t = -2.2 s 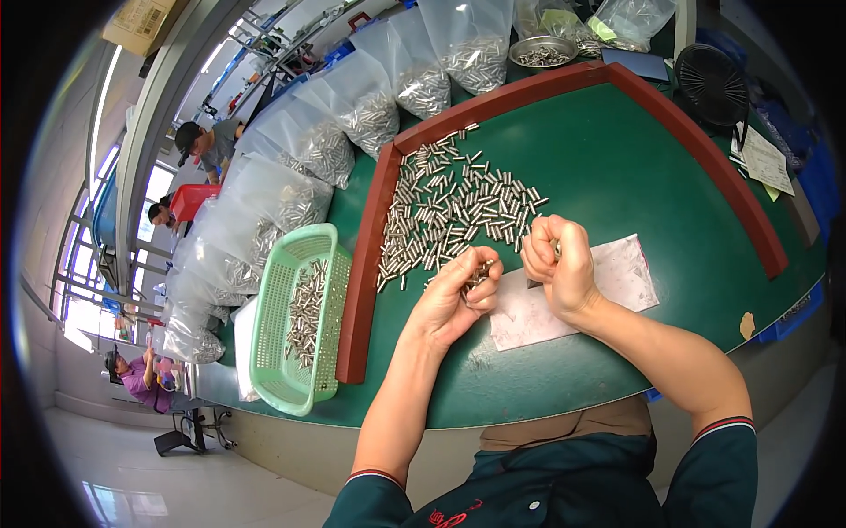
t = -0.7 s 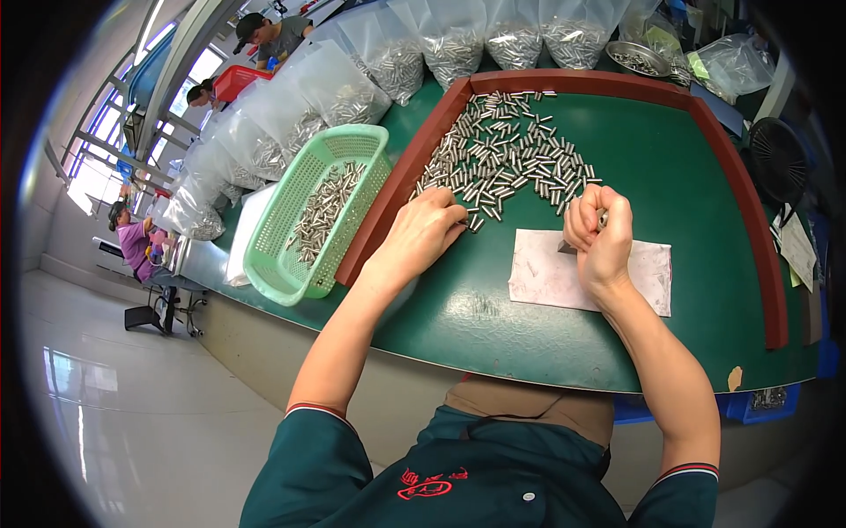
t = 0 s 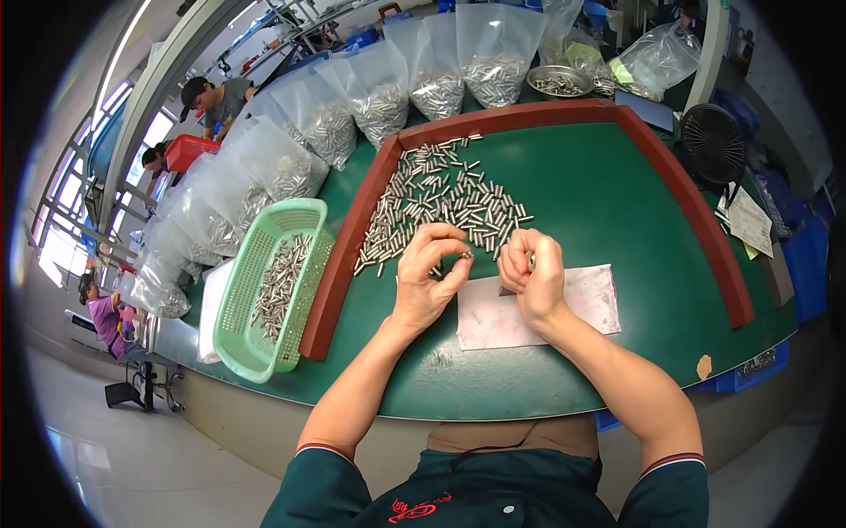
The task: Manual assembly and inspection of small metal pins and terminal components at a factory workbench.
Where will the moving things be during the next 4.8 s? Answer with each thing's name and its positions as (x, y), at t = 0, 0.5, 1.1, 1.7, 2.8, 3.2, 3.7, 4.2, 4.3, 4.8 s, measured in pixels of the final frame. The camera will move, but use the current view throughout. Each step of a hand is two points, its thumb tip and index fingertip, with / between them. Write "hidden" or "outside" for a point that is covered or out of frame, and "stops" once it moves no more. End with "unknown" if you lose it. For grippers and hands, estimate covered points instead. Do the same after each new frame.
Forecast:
handful of small metal pins: (452, 263) (479, 290) (478, 290) (478, 290) (478, 290) (481, 302) stops
left hand: (463, 260)/(461, 251) (480, 292)/(477, 283) (481, 297)/(477, 287) (478, 296)/(472, 287) (481, 295)/(475, 288) (483, 308)/(480, 298) (480, 308)/(479, 297) stops

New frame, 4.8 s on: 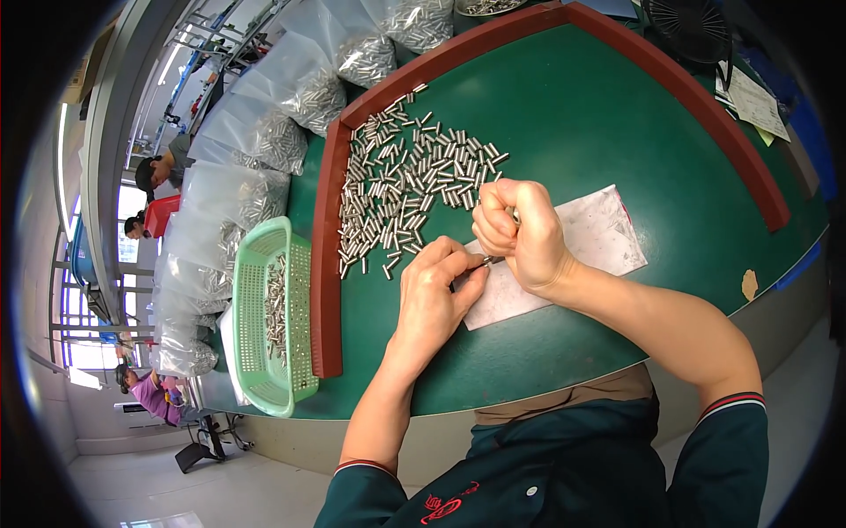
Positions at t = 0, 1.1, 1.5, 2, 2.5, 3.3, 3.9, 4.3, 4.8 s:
handful of small metal pins: (477, 265) (433, 231) (414, 218) hidden hidden hidden hidden hidden hidden
handful of small metal pins: hidden hidden hidden (410, 247) (416, 245) (442, 243) (426, 230) (432, 229) (438, 251)
left hand: (476, 273)/(474, 263) (437, 237)/(435, 230) (403, 224)/(419, 212) (395, 224)/(402, 233) (411, 255)/(410, 243) (437, 251)/(432, 246) (429, 237)/(430, 230) (435, 236)/(437, 230) (426, 236)/(444, 241)

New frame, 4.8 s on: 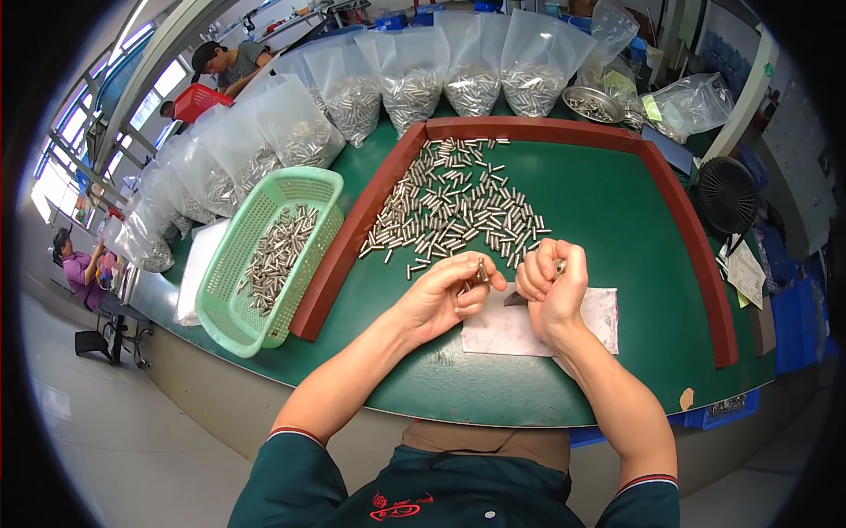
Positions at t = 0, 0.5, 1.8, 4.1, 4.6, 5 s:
handful of small metal pins: (477, 276) (492, 307) (491, 307) (464, 275) hidden hidden
left hand: (472, 260)/(482, 271) (491, 312)/(484, 308) (485, 312)/(478, 310) (467, 261)/(479, 265) (405, 243)/(397, 245) (402, 280)/(402, 267)
right hand: (554, 244)/(551, 274) (562, 245)/(558, 278) (543, 257)/(539, 294) (548, 252)/(547, 287) stops

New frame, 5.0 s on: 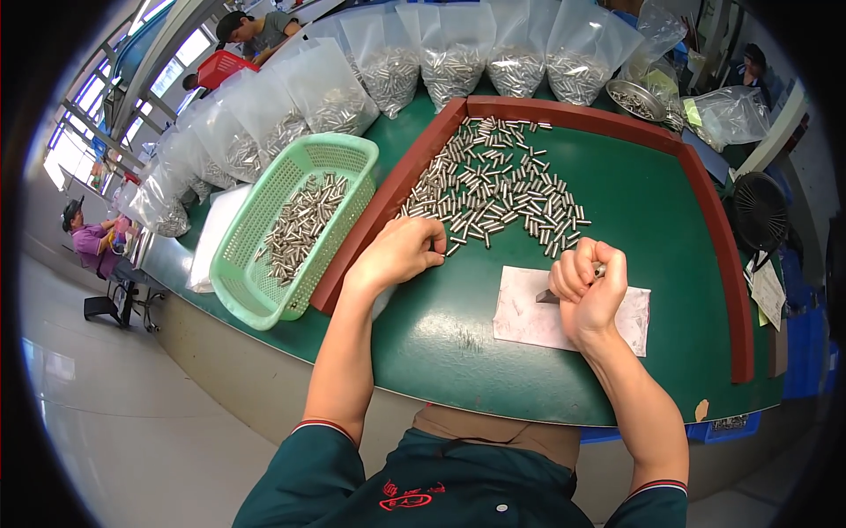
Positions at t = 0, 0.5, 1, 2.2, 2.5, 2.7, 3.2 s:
handful of small metal pins: hidden (498, 255) (498, 262) (527, 298) (526, 298) (528, 299) (513, 261)
left hand: (433, 260)/(434, 246) (499, 253)/(501, 255) (503, 265)/(503, 266) (520, 298)/(513, 296) (519, 300)/(512, 297) (520, 299)/(512, 297) (508, 254)/(515, 258)

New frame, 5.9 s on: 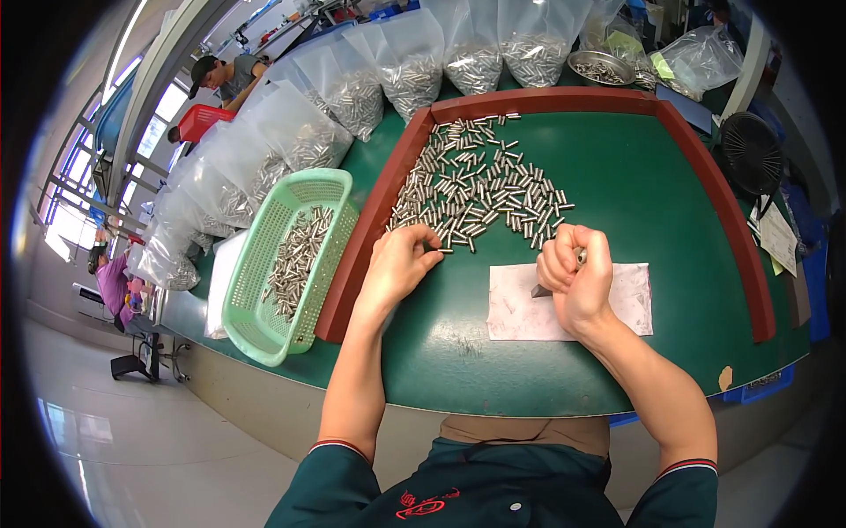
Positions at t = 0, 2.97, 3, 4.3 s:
handful of small metal pins: hidden (486, 252) (487, 253) (517, 296)
left hand: (434, 256)/(428, 249) (484, 253)/(488, 249) (485, 254)/(488, 249) (507, 297)/(500, 295)

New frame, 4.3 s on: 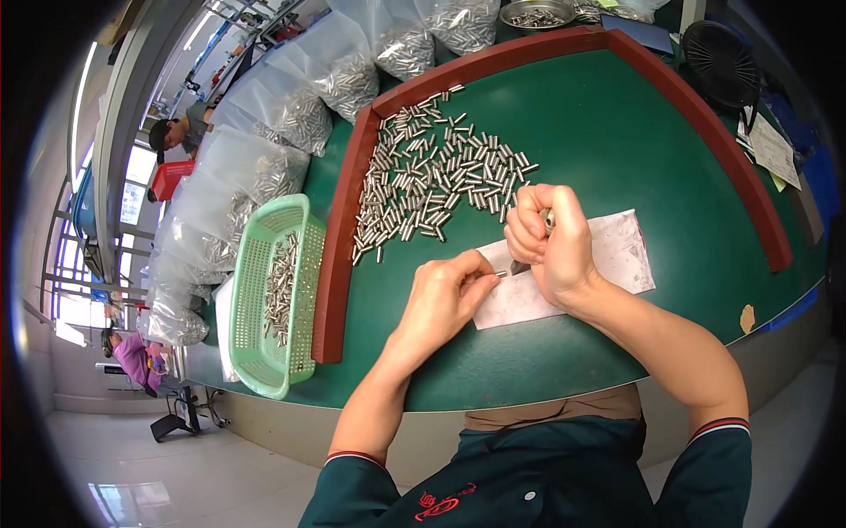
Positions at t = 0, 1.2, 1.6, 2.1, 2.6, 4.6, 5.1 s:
handful of small metal pins: (498, 275) (498, 272) (496, 273) (495, 270) (447, 243) (420, 254) (453, 239)
left hand: (488, 278)/(481, 277) (486, 279)/(479, 279) (489, 278)/(481, 278) (487, 277)/(479, 276) (444, 243)/(445, 247) (422, 231)/(425, 229) (442, 240)/(449, 234)
right hand: (534, 189)/(543, 231) (536, 192)/(542, 238) (523, 203)/(533, 251) (523, 194)/(534, 234) (530, 192)/(542, 233) (538, 189)/(547, 224) unknown

